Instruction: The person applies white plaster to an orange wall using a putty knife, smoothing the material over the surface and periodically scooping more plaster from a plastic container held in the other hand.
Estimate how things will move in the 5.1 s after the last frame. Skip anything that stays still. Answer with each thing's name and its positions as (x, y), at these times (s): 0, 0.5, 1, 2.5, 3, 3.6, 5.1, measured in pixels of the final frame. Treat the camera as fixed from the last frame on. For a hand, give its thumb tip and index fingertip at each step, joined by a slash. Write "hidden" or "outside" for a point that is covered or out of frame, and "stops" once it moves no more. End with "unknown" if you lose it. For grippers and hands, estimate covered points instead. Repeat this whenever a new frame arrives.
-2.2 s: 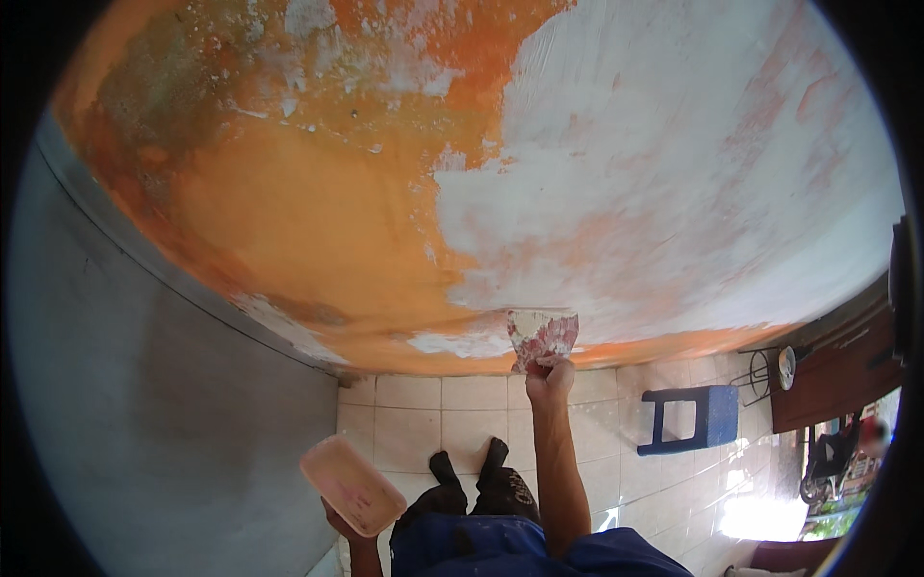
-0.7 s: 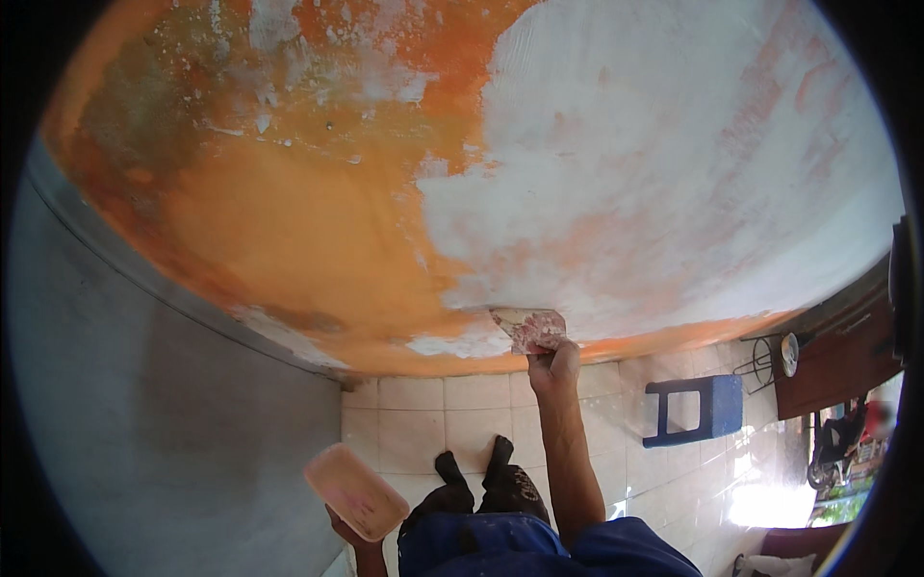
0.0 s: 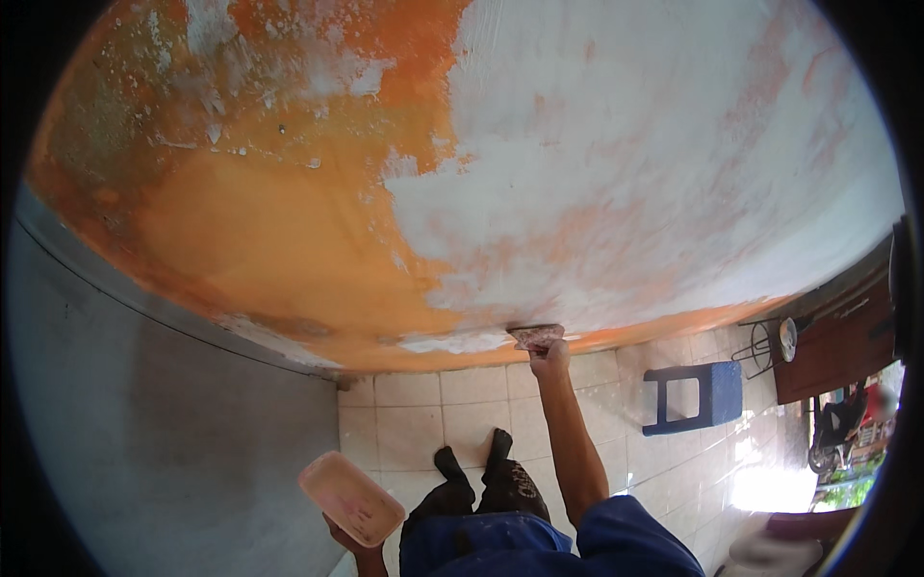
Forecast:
red putty knife: (537, 338) (538, 379) (525, 336) (509, 313) (505, 370) (525, 313) (513, 318)
left hand: (338, 511)/(333, 492) (345, 505)/(342, 483) (382, 512)/(343, 493) (345, 513)/(325, 493) (347, 510)/(340, 489) (327, 517)/(334, 493) (352, 514)/(338, 492)
right hand: (540, 338)/(548, 323) (543, 385)/(545, 374) (540, 345)/(539, 328) (525, 310)/(521, 297) (515, 376)/(514, 354) (549, 334)/(545, 313) (527, 332)/(524, 322)

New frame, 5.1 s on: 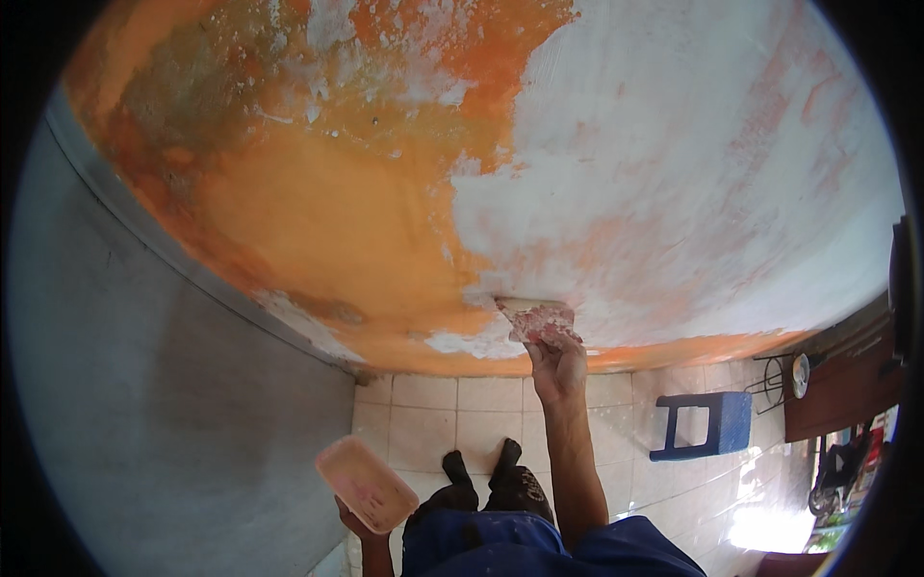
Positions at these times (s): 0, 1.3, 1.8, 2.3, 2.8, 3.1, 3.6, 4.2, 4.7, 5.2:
red putty knife: (539, 320) (520, 361) (571, 309) (520, 346) (553, 341) (527, 389) hidden (453, 142) (442, 162) outside
pink plastic container: (367, 485) (375, 476) (370, 480) (366, 481) (370, 476) (364, 474) (361, 456) (361, 459) stops
left hand: (362, 496)/(350, 475) (353, 488)/(357, 469) (351, 491)/(352, 471) (348, 491)/(350, 469) (355, 488)/(353, 467) (349, 484)/(346, 461) (332, 469)/(342, 444) (328, 472)/(343, 443) (377, 480)/(343, 453) (333, 473)/(343, 442)
right hand: (551, 334)/(548, 325) (527, 366)/(528, 364) (589, 348)/(582, 343) (526, 354)/(526, 348) (561, 378)/(558, 370) (538, 407)/(537, 400) unknown

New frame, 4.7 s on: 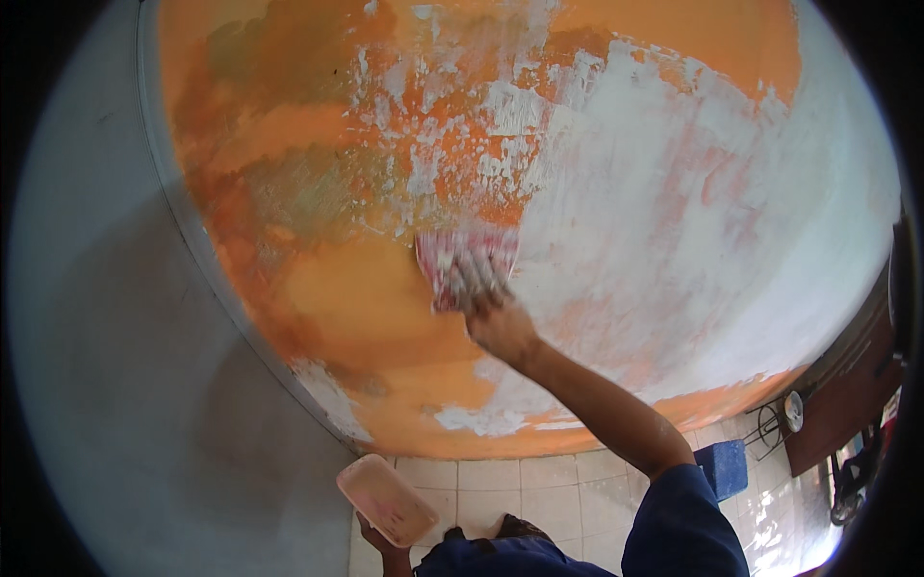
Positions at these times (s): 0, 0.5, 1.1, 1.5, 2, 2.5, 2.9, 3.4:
red putty knife: (465, 265) (539, 170) (486, 127) (435, 285) (466, 248) (520, 102) (471, 207) (471, 224)
left hand: (398, 512)/(367, 492) (357, 509)/(366, 484) (362, 497)/(373, 477) (365, 493)/(366, 470) (370, 509)/(367, 482) (357, 505)/(363, 478) (354, 502)/(359, 477) (367, 498)/(371, 476)
right hand: (475, 309)/(456, 275) (579, 190)/(562, 161) (480, 184)/(482, 134) (472, 305)/(451, 270) (481, 278)/(466, 252) (524, 151)/(516, 121) (519, 238)/(484, 194) (498, 246)/(472, 228)

